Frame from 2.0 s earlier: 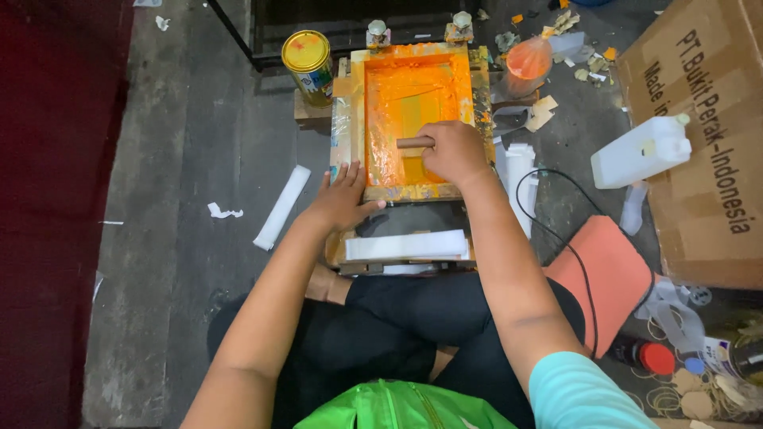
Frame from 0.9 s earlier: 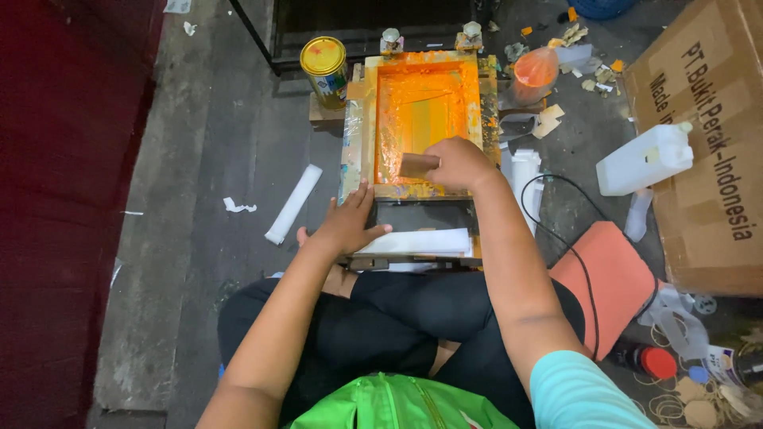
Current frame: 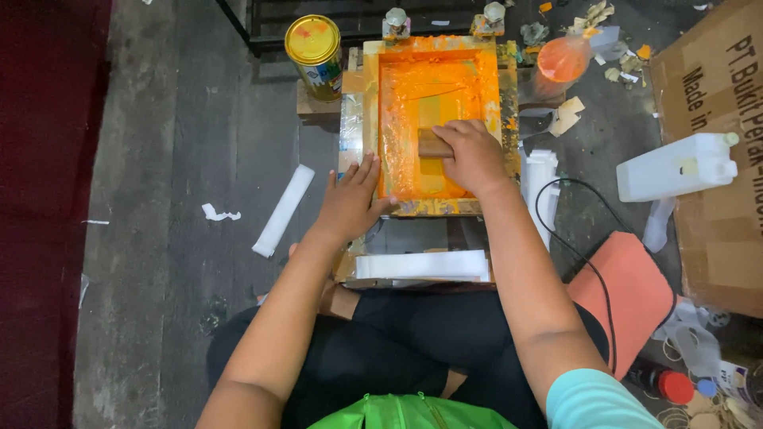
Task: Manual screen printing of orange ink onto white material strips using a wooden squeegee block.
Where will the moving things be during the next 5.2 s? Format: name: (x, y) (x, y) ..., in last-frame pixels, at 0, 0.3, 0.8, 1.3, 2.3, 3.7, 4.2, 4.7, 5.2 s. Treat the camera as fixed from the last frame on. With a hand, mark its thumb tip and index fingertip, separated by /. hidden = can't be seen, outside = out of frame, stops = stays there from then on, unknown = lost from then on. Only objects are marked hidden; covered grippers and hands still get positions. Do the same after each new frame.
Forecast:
wooden squeegee block: (440, 143) (443, 187) (442, 149) (440, 150) (443, 139) (441, 149) (444, 193) (440, 148) (440, 185)
left hand: (396, 199)/(377, 160) (398, 230)/(378, 188) (394, 227)/(376, 183) (395, 206)/(378, 166) (394, 207)/(377, 165) (396, 206)/(376, 164) (395, 246)/(377, 198) (398, 203)/(378, 162) (395, 226)/(380, 193)
right hand: (450, 154)/(435, 132) (449, 199)/(435, 189) (452, 155)/(438, 140) (441, 162)/(435, 138) (456, 146)/(442, 126) (448, 160)/(436, 138) (449, 197)/(437, 190) (452, 158)/(436, 139) (442, 195)/(437, 176)

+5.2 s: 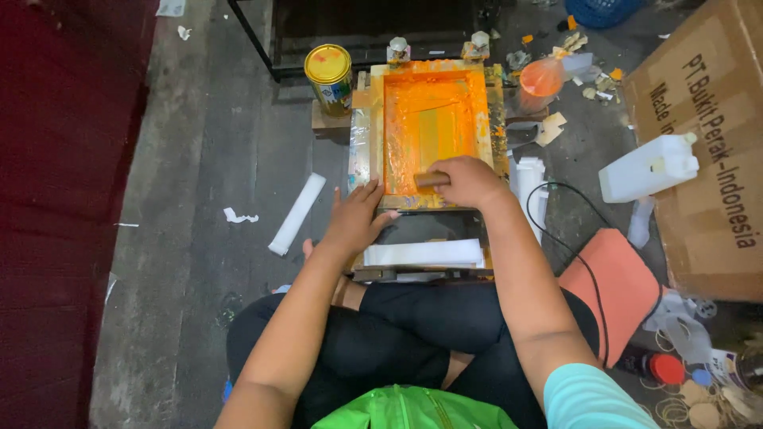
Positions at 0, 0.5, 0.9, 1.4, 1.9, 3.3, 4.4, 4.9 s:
wooden squeegee block: (435, 179) (438, 153) (435, 153) (437, 178) (439, 144) (438, 153) (437, 152) (431, 172)
left hand: (397, 213)/(384, 187) (394, 202)/(381, 174) (395, 188)/(381, 163) (393, 209)/(381, 190) (395, 188)/(381, 165) (396, 189)/(383, 163) (396, 193)/(383, 168) (394, 195)/(381, 172)
right hand: (437, 186)/(433, 172) (447, 159)/(443, 156) (441, 162)/(430, 146) (440, 182)/(432, 171) (448, 157)/(435, 139) (445, 163)/(430, 144) (445, 161)/(431, 147) (432, 185)/(422, 163)

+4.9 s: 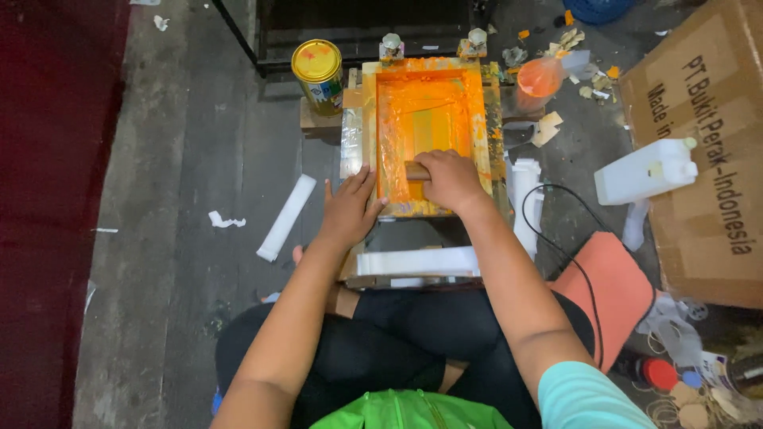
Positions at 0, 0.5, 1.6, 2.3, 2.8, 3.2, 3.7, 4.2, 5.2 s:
wooden squeegee block: (427, 170) (432, 184) (436, 208) (476, 200) (476, 196) (477, 193) (498, 160) (497, 159) (481, 186)
orange-inked wooden screen frame: (424, 136) (424, 136) (424, 136) (426, 136) (427, 136) (426, 135) (434, 116) (434, 118) (431, 133)
translucent white strip: hidden hidden hidden hidden hidden hidden (424, 196) (416, 190) (401, 220)
left hand: (388, 196)/(375, 171) (387, 210)/(375, 185) (386, 236)/(373, 208) (374, 235)/(373, 221) (374, 237)/(371, 228) (373, 237)/(367, 233) (411, 231)/(411, 211) (414, 216)/(418, 204) (343, 232)/(344, 221)
right hand: (428, 184)/(417, 161) (438, 190)/(429, 184) (441, 212)/(426, 195) (473, 214)/(463, 188) (454, 217)/(453, 176) (454, 213)/(447, 180) (461, 185)/(472, 161) (458, 184)/(473, 157) (455, 208)/(456, 176)

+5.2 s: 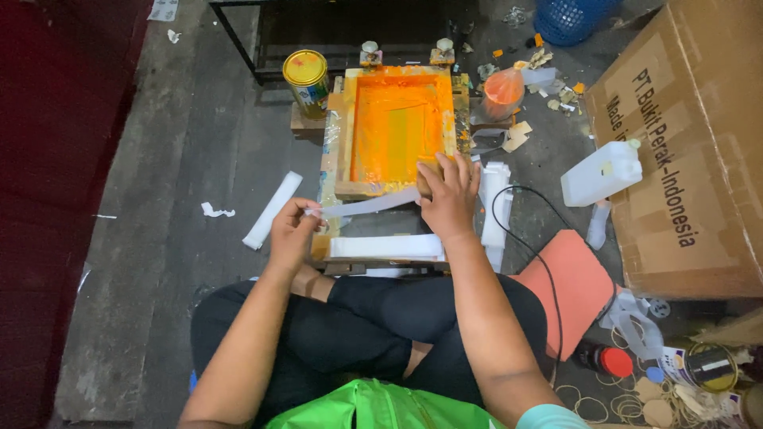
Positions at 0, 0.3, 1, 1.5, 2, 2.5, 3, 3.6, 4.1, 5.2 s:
translucent white strip: (368, 206) (372, 200) (389, 218) (400, 220) (383, 213) (362, 206) (346, 200) (339, 199) (332, 200) (304, 214)
left hand: (315, 215)/(317, 206) (331, 217)/(333, 207) (345, 220)/(346, 203) (349, 226)/(342, 228) (334, 212)/(332, 213) (316, 202)/(314, 203) (298, 196)/(298, 198) (291, 193)/(291, 196) (313, 198)/(323, 181) (349, 211)/(361, 201)
right hand: (419, 199)/(418, 169) (419, 207)/(416, 174) (355, 223)/(351, 200) (364, 222)/(352, 211) (376, 212)/(366, 199) (382, 206)/(375, 193) (393, 200)/(385, 185) (393, 200)/(385, 188) (392, 201)/(384, 191) (361, 225)/(357, 217)

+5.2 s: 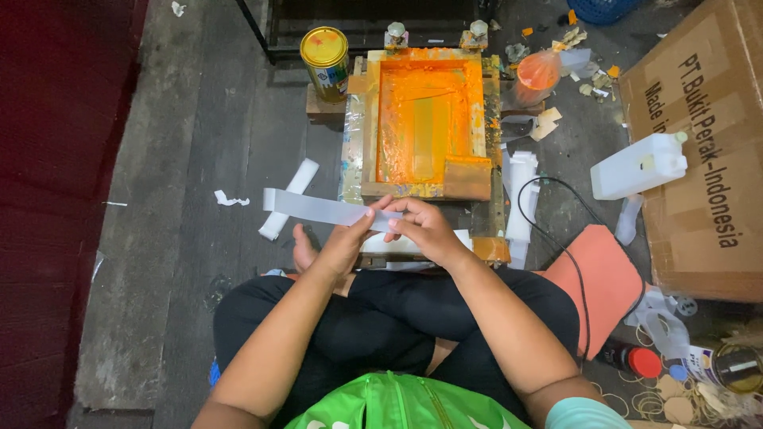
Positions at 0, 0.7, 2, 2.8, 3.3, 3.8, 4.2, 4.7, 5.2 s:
translucent white strip: (330, 211) (359, 198) (385, 190) (385, 187) (391, 186) (399, 187) (417, 197) (441, 218) (448, 229)
left hand: (377, 208)/(388, 196) (349, 194)/(363, 183) (328, 191)/(328, 185) (329, 196)/(330, 185) (332, 204)/(333, 179) (339, 195)/(335, 181) (353, 200)/(351, 184) (376, 216)/(377, 195) (391, 234)/(398, 212)
right hand: (390, 223)/(384, 213) (417, 199)/(412, 192) (434, 190)/(431, 181) (447, 189)/(438, 184) (435, 185)/(439, 181) (438, 185)/(448, 163) (420, 200)/(413, 171) (402, 217)/(389, 183) (392, 223)/(377, 194)

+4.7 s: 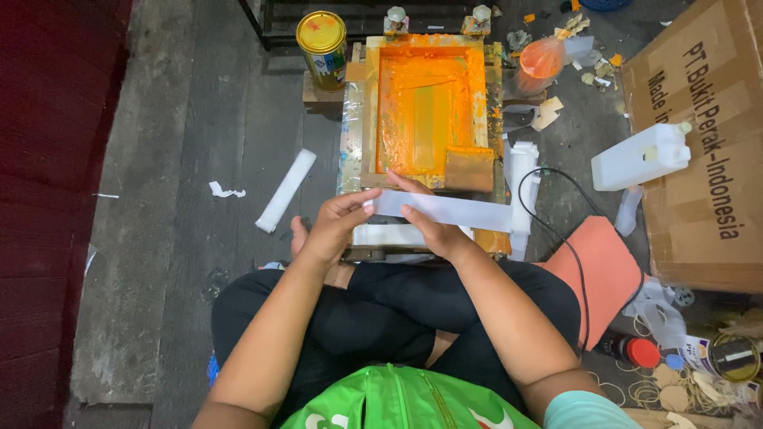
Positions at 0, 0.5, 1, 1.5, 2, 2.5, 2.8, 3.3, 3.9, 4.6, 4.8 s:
translucent white strip: (442, 210) (451, 221) (444, 212) (409, 206) (385, 198) (365, 191) (361, 191) (360, 188) (348, 195) (331, 212) (343, 216)
left hand: (376, 207)/(377, 186) (392, 227)/(398, 203) (378, 223)/(384, 205) (357, 202)/(352, 196) (340, 191)/(331, 187) (320, 185)/(301, 170) (314, 183)/(297, 172) (305, 177)/(304, 177) (349, 194)/(356, 172) (381, 211)/(386, 186) (382, 210)/(389, 189)
right hand: (403, 209)/(389, 174) (393, 215)/(378, 185) (401, 211)/(380, 193) (416, 202)/(394, 190) (421, 197)/(400, 183) (417, 191)/(408, 178) (417, 191)/(408, 177) (421, 189)/(413, 178) (409, 196)/(400, 184) (384, 221)/(379, 208) (385, 224)/(379, 217)

